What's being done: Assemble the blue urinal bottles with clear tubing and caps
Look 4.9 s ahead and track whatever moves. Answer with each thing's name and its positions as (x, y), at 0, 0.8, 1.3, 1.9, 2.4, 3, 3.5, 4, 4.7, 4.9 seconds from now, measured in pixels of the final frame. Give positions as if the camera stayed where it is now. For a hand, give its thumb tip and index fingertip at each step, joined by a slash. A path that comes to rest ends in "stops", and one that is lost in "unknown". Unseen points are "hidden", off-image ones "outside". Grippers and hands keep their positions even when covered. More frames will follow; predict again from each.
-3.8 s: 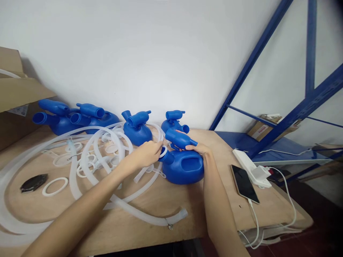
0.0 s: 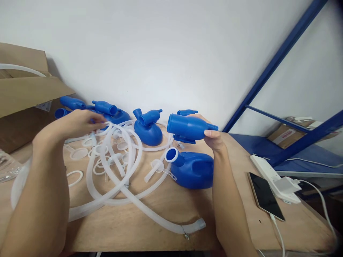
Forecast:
blue urinal bottle body: (193, 171) (193, 171) (193, 171) (193, 171) (209, 188) (209, 175) (206, 173) (206, 172) (208, 172) (209, 172)
blue funnel with nozzle: (190, 128) (180, 128) (181, 130) (190, 144) (205, 155) (220, 154) stops
large white ring: (103, 128) (154, 123) (157, 130) (173, 146) (196, 167) (217, 166) stops
clear corrugated tube with cap: (152, 172) (152, 172) (152, 172) (152, 172) (152, 172) (154, 173) (165, 161) (173, 145) (181, 130) (180, 130)
left hand: (119, 119)/(114, 122) (147, 111)/(165, 115) (158, 141)/(165, 103) (192, 161)/(178, 137) (211, 174)/(191, 150) (160, 169)/(164, 161) (176, 153)/(173, 157) (176, 128)/(180, 120) (194, 151)/(191, 140) (193, 151)/(190, 142)
right hand: (202, 131)/(186, 117) (192, 137)/(178, 117) (190, 130)/(174, 122) (202, 155)/(192, 145) (207, 168)/(204, 159) (221, 162)/(216, 155) (221, 159)/(216, 152) (222, 160)/(218, 154) (222, 160)/(218, 157) (222, 160)/(218, 157)

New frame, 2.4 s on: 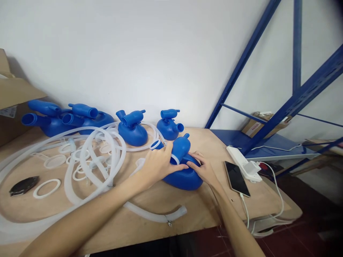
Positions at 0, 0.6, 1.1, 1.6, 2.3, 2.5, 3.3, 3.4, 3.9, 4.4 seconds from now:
blue urinal bottle body: (184, 176) (187, 166) stops
blue funnel with nozzle: (181, 148) (192, 146) stops
large white ring: (174, 160) (189, 156) stops
clear corrugated tube with cap: (138, 168) (137, 170) (146, 157) (147, 141) (160, 128) (159, 128) (160, 128) (159, 128) (159, 130) (160, 128)
left hand: (188, 165)/(172, 146) (144, 167)/(148, 159) (157, 150)/(156, 154) (151, 126)/(157, 119) (175, 147)/(172, 137) (174, 147)/(172, 139) (174, 146)/(173, 137) (176, 148)/(173, 136) (178, 145)/(173, 134) (178, 146)/(175, 137)
right hand: (186, 160)/(184, 154) (199, 155)/(196, 149) (199, 152)/(196, 147) (200, 152)/(198, 147) (200, 153)/(198, 150) (200, 153)/(198, 150) (201, 154)/(200, 153) stops

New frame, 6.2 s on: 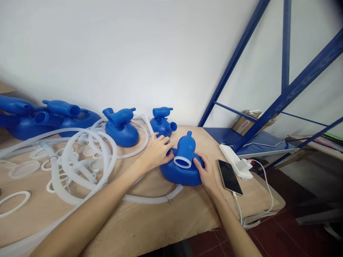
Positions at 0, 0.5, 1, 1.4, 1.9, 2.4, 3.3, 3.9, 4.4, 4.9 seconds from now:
blue urinal bottle body: (180, 171) (180, 172) (180, 172) (180, 172) (180, 172) (180, 172) (179, 163) (209, 143) (218, 128) (194, 165)
blue funnel with nozzle: (185, 150) (185, 150) (185, 150) (185, 150) (185, 150) (185, 150) (196, 157) (245, 144) (260, 119) (202, 145)
large white ring: (182, 162) (182, 162) (182, 162) (182, 162) (182, 162) (182, 162) (191, 172) (239, 152) (260, 126) (205, 154)
clear corrugated tube with cap: (149, 127) (149, 128) (148, 128) (147, 128) (148, 128) (149, 128) (154, 124) (174, 97) (181, 88) (157, 108)
left hand: (171, 150)/(171, 150) (172, 149)/(171, 150) (171, 150)/(172, 150) (173, 150)/(171, 149) (171, 149)/(170, 150) (170, 151)/(170, 151) (145, 134)/(150, 118) (115, 128)/(109, 126) (107, 140)/(102, 137) (104, 136)/(100, 137)
right hand: (194, 158)/(192, 154) (194, 158)/(192, 155) (194, 158)/(192, 155) (194, 158)/(193, 154) (194, 158)/(192, 155) (194, 159)/(192, 154) (203, 162)/(203, 157) (230, 150)/(227, 154) (247, 133)/(241, 132) (209, 155)/(210, 153)

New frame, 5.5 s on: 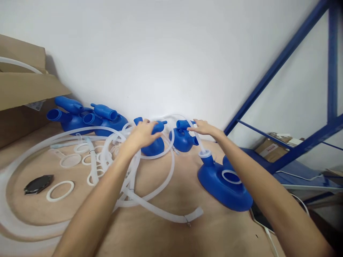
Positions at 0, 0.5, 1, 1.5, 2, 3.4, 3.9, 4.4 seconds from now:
clear corrugated tube with cap: (190, 125) (185, 105) (216, 75) (240, 88) (222, 102) (137, 137) (164, 107) (240, 63)
left hand: (160, 132)/(157, 123) (159, 138)/(160, 123) (157, 138)/(159, 122) (158, 138)/(159, 122) (158, 139)/(158, 122) (150, 103)/(149, 91) (167, 121)/(167, 96) (152, 125)/(141, 111)
right hand: (187, 128)/(192, 121) (186, 106)/(185, 106) (226, 80)/(226, 75) (261, 103)/(254, 88) (235, 113)/(233, 112) (179, 140)/(160, 133) (169, 77)/(167, 74) (240, 26)/outside

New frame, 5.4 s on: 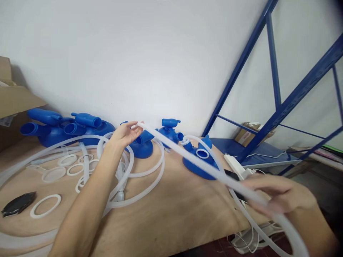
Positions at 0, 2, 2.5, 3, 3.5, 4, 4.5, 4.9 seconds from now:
blue urinal bottle body: (199, 163) hidden hidden (185, 153) stops
blue funnel with nozzle: (204, 148) hidden hidden (217, 142) (196, 116) (199, 118) (204, 118) (205, 121)
large white ring: (203, 153) hidden hidden (231, 149) (214, 115) (216, 118) (224, 117) (226, 123)
clear corrugated tube with cap: (214, 173) (252, 187) (255, 192) (251, 187) (226, 170) (226, 175) (227, 178) (228, 178)
left hand: (137, 124)/(138, 119) (145, 129)/(146, 125) (143, 131)/(147, 124) (144, 126)/(147, 122) (135, 120)/(139, 111) (139, 120)/(141, 110) (143, 125)/(147, 117) (147, 126)/(148, 118)

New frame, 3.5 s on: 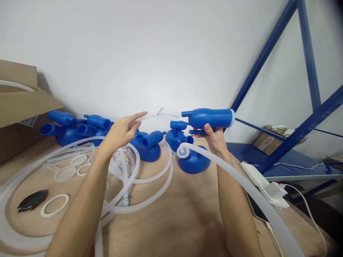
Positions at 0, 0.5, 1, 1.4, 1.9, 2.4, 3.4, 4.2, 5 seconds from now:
blue funnel with nozzle: (210, 119) (213, 121) (219, 121) (221, 125) (213, 137) (211, 137) (212, 144) (221, 148) (228, 132)
large white ring: (233, 118) (235, 121) (245, 120) (249, 128) (244, 135) (242, 136) hidden hidden hidden
clear corrugated tube with cap: (249, 187) (250, 192) (251, 197) (252, 198) (252, 197) (253, 191) (255, 195) (261, 197) (259, 201)
left hand: (142, 123)/(146, 113) (146, 122)/(149, 112) (149, 128)/(154, 119) (154, 129)/(156, 121) (167, 135)/(165, 133) (172, 140)/(162, 149) (178, 149)/(177, 145) (191, 154)/(177, 162) (187, 137)/(181, 126)
right hand: (202, 123)/(200, 116) (207, 124)/(202, 119) (214, 128)/(212, 116) (208, 135)/(211, 124) (201, 151)/(199, 129) (198, 155)/(193, 125) (211, 139)/(211, 131) (210, 148)/(217, 143) (236, 121)/(233, 124)

